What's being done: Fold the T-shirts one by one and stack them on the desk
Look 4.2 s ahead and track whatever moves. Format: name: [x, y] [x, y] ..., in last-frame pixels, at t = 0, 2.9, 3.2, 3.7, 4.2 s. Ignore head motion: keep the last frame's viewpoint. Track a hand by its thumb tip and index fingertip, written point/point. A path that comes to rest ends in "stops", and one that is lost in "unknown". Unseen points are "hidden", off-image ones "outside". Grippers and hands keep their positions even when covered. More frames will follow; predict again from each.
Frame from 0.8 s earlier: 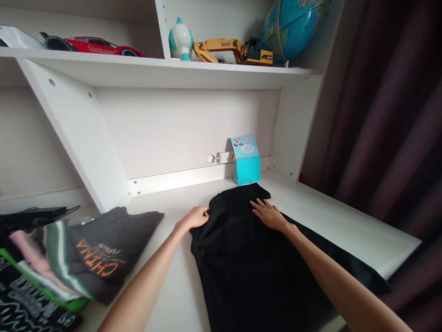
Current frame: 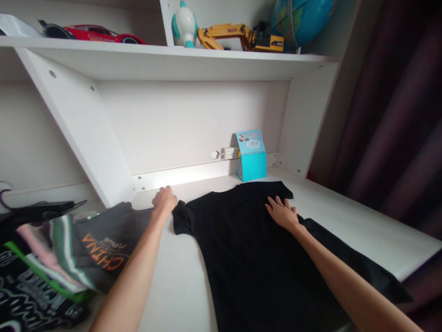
black T-shirt with colorful print: [259, 256] [259, 244] [260, 245] [261, 250] [257, 250]
left hand: [176, 198]/[175, 195] [205, 168]/[204, 167] [210, 169]/[212, 168] [208, 204]/[208, 198] [213, 206]/[205, 196]

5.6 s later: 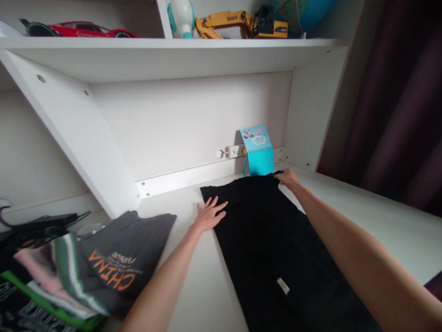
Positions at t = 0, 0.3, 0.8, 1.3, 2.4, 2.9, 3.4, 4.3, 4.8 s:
black T-shirt with colorful print: [276, 254] [276, 252] [276, 263] [274, 261] [269, 251] [261, 252] stops
right hand: [273, 178]/[274, 178] [257, 169]/[258, 167] [245, 205]/[244, 199] [341, 261]/[340, 256] [237, 187]/[237, 183] [231, 189]/[233, 181] [200, 203]/[199, 195] outside/[322, 312] outside/[326, 312]

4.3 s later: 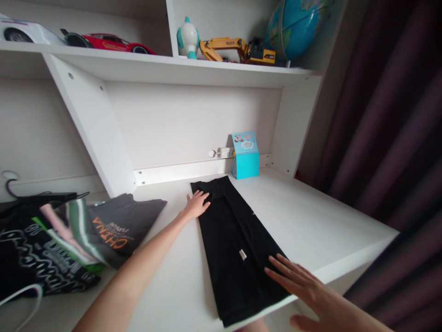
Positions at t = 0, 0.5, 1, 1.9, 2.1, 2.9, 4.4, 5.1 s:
black T-shirt with colorful print: [236, 244] [233, 239] [237, 256] [226, 228] [228, 230] [225, 234] [230, 223] [241, 225]
left hand: [212, 204]/[211, 195] [222, 330]/[244, 296] [225, 308]/[245, 302] [197, 203]/[194, 202] [195, 206]/[195, 202] [196, 222]/[203, 219] [220, 226]/[221, 212] [215, 220]/[218, 208]
right hand: [292, 320]/[265, 272] [292, 290]/[267, 270] [303, 261]/[288, 260] [230, 191]/[231, 189] [229, 193]/[230, 190] [249, 250]/[241, 254] [224, 240]/[230, 218] [238, 241]/[243, 220]

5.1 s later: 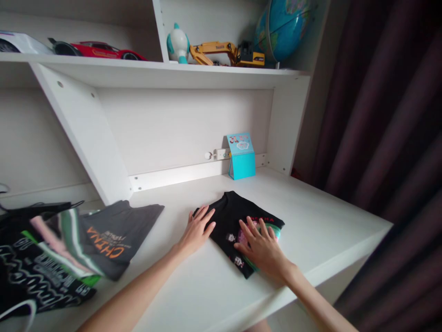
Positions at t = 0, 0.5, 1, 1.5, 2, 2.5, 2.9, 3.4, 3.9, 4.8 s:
black T-shirt with colorful print: [238, 226] [278, 212] [307, 202] stops
gray T-shirt with orange CHINA lettering: [119, 235] [119, 235] [119, 235] [115, 232] [229, 236] [258, 232] [237, 230] [209, 225] [172, 217] [234, 247]
left hand: [213, 222]/[215, 211] [214, 225]/[216, 214] [214, 228]/[216, 218] [156, 211]/[155, 212] [249, 305]/[254, 301] [232, 260]/[232, 266] [242, 267]/[246, 227] [202, 205]/[202, 207] [149, 215]/[148, 214] [195, 242]/[196, 248]

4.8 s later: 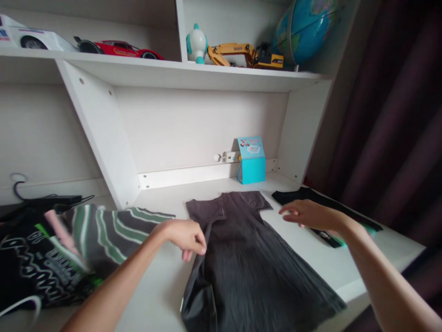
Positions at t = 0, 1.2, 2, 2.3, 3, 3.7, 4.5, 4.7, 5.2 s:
gray T-shirt with orange CHINA lettering: [249, 258] [233, 234] [233, 234] [233, 234] [229, 235] [242, 229] [248, 234] [247, 233] [249, 246]
left hand: [205, 248]/[205, 255] [211, 207]/[207, 198] [214, 217]/[210, 206] [213, 214]/[210, 206] [170, 203]/[167, 199] [183, 184]/[180, 178] [215, 199]/[213, 194] [214, 203]/[211, 198] [216, 205]/[214, 200]
right hand: [282, 217]/[278, 220] [232, 206]/[235, 196] [190, 322]/[181, 286] outside/[158, 307] [165, 320]/[165, 304] [219, 272]/[218, 275] [246, 270]/[236, 273] [248, 274]/[237, 277] [264, 220]/[262, 222]

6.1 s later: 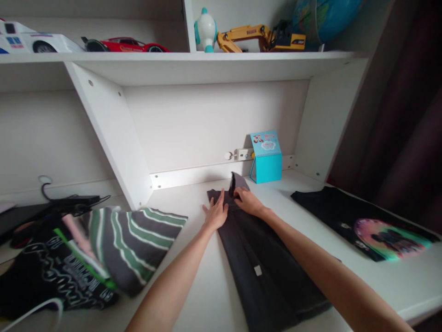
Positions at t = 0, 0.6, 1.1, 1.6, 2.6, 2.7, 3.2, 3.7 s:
gray T-shirt with orange CHINA lettering: [266, 258] [262, 257] [262, 259] [264, 257] [247, 229] [246, 229] [237, 177] [239, 209]
left hand: [227, 206]/[223, 190] [224, 206]/[226, 198] [229, 204]/[225, 198] outside/[282, 312] [222, 203]/[218, 203] [221, 205]/[218, 204] [217, 179]/[217, 170] [221, 210]/[224, 210]
right hand: [235, 199]/[235, 195] [305, 249]/[306, 248] [275, 254]/[265, 233] outside/[291, 285] [253, 198]/[254, 196] [255, 199]/[256, 195] [266, 181]/[261, 176] [256, 201]/[256, 199]

